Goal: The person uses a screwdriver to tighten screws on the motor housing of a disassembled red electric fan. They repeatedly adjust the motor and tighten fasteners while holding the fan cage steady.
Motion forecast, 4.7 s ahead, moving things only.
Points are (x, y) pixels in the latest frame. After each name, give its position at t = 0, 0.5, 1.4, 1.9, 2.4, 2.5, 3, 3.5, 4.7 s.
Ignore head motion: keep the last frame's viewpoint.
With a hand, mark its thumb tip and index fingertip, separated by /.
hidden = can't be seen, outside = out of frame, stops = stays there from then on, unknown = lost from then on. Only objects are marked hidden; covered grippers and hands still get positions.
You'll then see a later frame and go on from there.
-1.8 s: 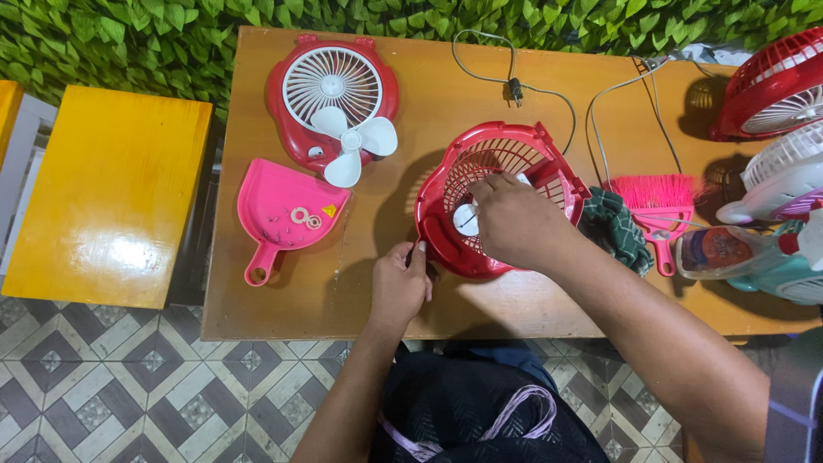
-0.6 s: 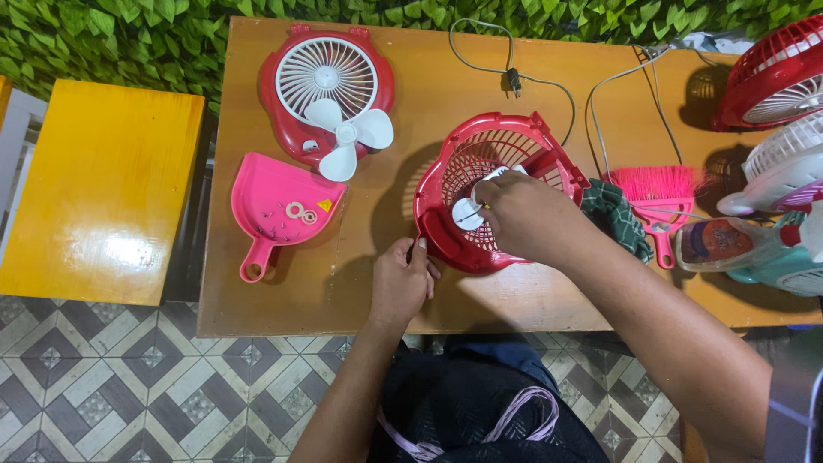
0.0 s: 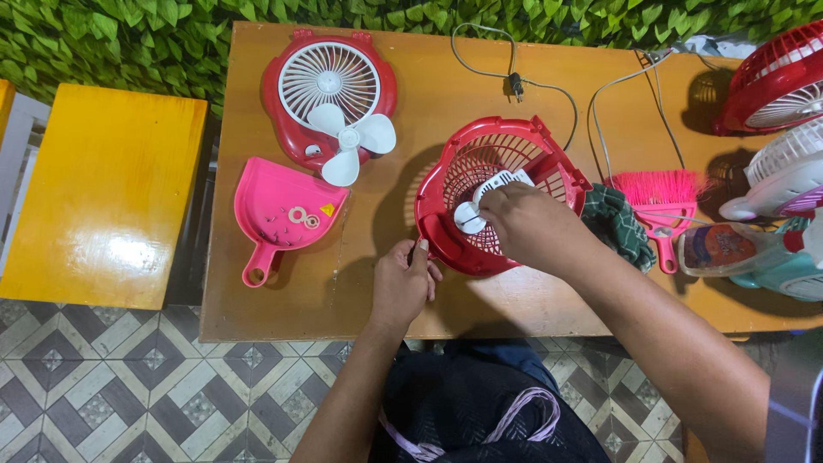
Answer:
right hand: (484, 217)/(488, 210) (491, 220)/(485, 215) (484, 218)/(487, 212) (484, 212)/(489, 199) (479, 209)/(496, 206) (481, 207)/(496, 206) (476, 210)/(496, 193) (480, 203)/(483, 194) (492, 222)/(491, 212)

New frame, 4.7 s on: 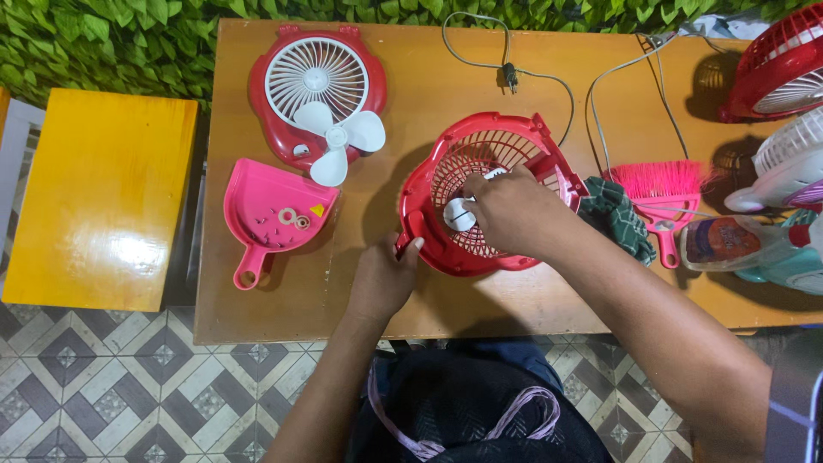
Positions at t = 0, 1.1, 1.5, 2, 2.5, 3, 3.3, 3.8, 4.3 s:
yellow and black screwdriver: (468, 210) (456, 204) (482, 201) (627, 244) (587, 276) (580, 281) stops
left hand: (418, 239)/(406, 249) (410, 235)/(399, 244) (414, 239)/(387, 227) (471, 214)/(469, 218) (457, 210)/(453, 213) (455, 219)/(455, 216) (453, 221)/(451, 218) (456, 217)/(456, 215) (456, 207)/(452, 211)
right hand: (477, 218)/(476, 207) (461, 210)/(449, 189) (482, 206)/(480, 188) (637, 245)/(632, 231) (596, 281)/(590, 271) (581, 283)/(577, 273) stops

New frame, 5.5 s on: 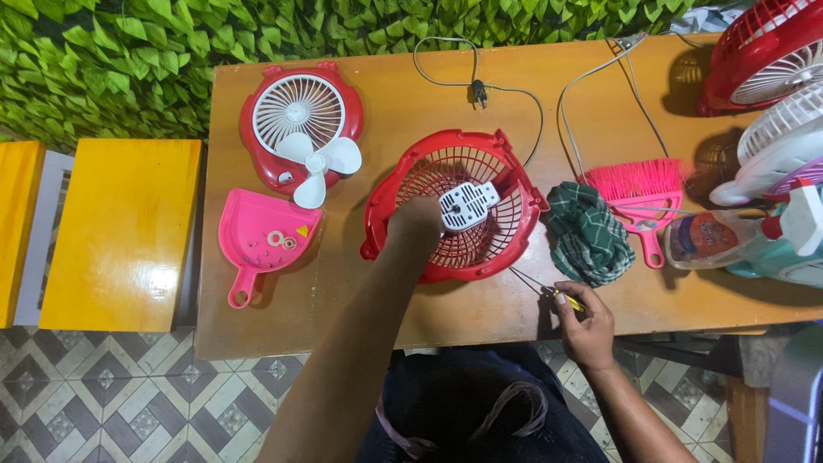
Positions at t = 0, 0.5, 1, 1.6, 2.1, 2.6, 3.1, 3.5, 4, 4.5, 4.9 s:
yellow and black screwdriver: (559, 295) (561, 296) (558, 294) (558, 294) (558, 294) (561, 295) (637, 277) (564, 186) (501, 168) (440, 210) (437, 212)
left hand: (438, 223)/(432, 218) (438, 224)/(432, 217) (437, 228)/(428, 219) (442, 227)/(435, 221) (438, 230)/(436, 226) (445, 231)/(434, 221) (442, 218)/(437, 208) (362, 234)/(362, 246) (391, 250)/(396, 260) stops
right hand: (561, 297)/(559, 288) (562, 296)/(559, 287) (560, 296)/(557, 288) (560, 298)/(558, 288) (560, 298)/(559, 288) (563, 297)/(560, 288) (627, 274)/(621, 272) (546, 189)/(550, 190) (479, 178)/(496, 183) (433, 214)/(440, 203) (428, 219)/(439, 209)

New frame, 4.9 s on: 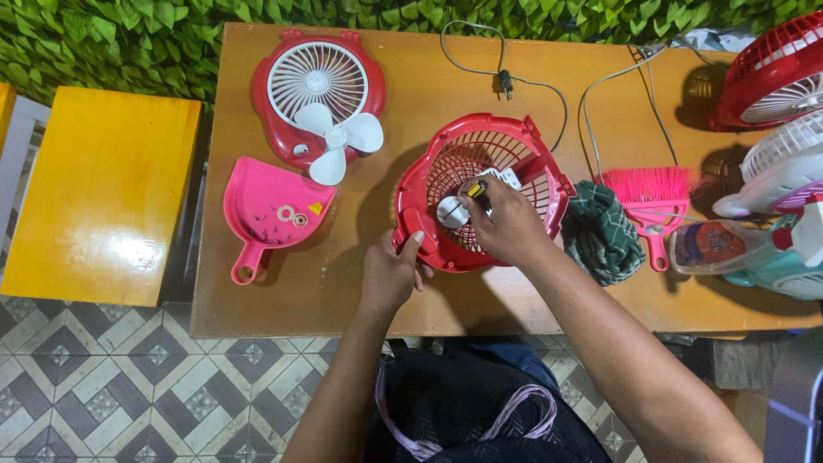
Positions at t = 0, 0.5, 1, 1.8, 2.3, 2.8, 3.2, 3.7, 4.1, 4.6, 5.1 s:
yellow and black screwdriver: (471, 194) (472, 191) (468, 194) (460, 199) (468, 197) (464, 201) (592, 197) (632, 217) (573, 178) (572, 189) (569, 189)
left hand: (420, 233)/(421, 237) (419, 233)/(420, 238) (419, 233)/(421, 240) (422, 235)/(422, 242) (422, 235)/(421, 243) (424, 233)/(419, 245) (448, 223)/(449, 212) (456, 215)/(455, 218) (458, 213)/(456, 216) (450, 210)/(448, 211) (403, 211)/(400, 216)
right hand: (462, 201)/(472, 192) (465, 198)/(475, 189) (458, 201)/(466, 191) (459, 205)/(460, 193) (460, 200)/(467, 196) (461, 202)/(469, 193) (569, 192)/(569, 192) (661, 206)/(653, 209) (558, 168)/(566, 171) (562, 177)/(569, 182) (573, 179)/(583, 184)

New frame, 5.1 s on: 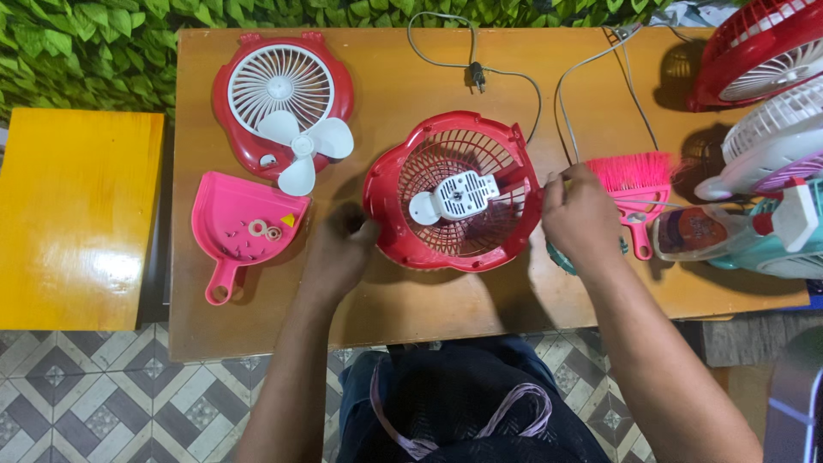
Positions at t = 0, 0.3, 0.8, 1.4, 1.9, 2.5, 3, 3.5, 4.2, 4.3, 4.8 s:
yellow and black screwdriver: (547, 188) (544, 189) hidden hidden hidden (595, 229) (598, 235) (601, 221) (482, 215) (483, 208) (571, 177)
left hand: (374, 220)/(373, 224) (303, 246)/(296, 247) (283, 224)/(275, 228) (395, 226)/(405, 256) (383, 233)/(393, 255) (220, 228)/(221, 222) (237, 232)/(241, 226) (315, 247)/(308, 229) (433, 230)/(421, 228) (432, 225)/(423, 221) (436, 227)/(436, 222)
right hand: (550, 177)/(562, 181) (523, 183)/(533, 181) (437, 226)/(434, 190) (437, 218)/(427, 204) (430, 220)/(422, 183) (565, 213)/(568, 211) (568, 218)/(569, 215) (567, 200)/(567, 200) (444, 220)/(444, 220) (455, 206)/(450, 212) (568, 151)/(545, 185)

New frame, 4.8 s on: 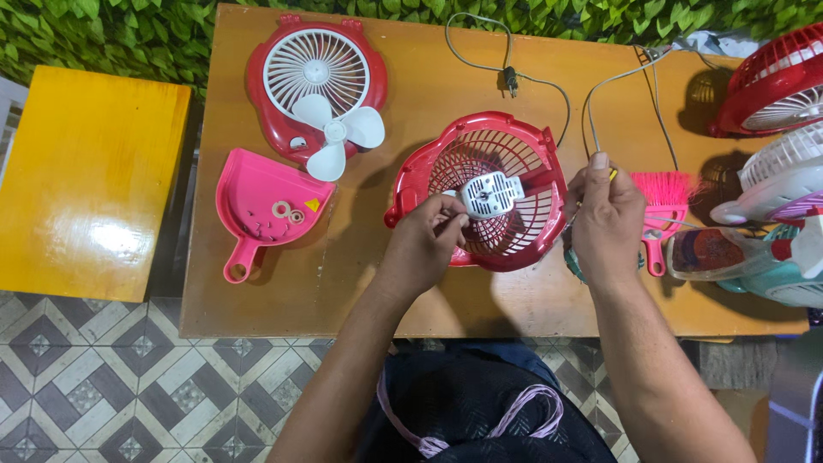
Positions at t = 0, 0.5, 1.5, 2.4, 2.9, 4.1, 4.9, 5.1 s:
yellow and black screwdriver: (604, 180) (577, 181) (565, 184) (552, 180) (549, 181) (546, 176) (501, 186) (501, 189)
left hand: (464, 220)/(464, 216) (470, 216)/(476, 218) (470, 215)/(472, 215) (465, 213)/(467, 210) (460, 206)/(461, 205) (461, 203)/(463, 199) (457, 195)/(455, 191) (461, 194)/(461, 198)
right hand: (604, 154)/(576, 186) (593, 167)/(575, 176) (569, 176)/(562, 175) (554, 176)/(544, 177) (557, 174)/(547, 179) (550, 169)/(536, 172) (487, 197)/(489, 187) (474, 198)/(475, 187)

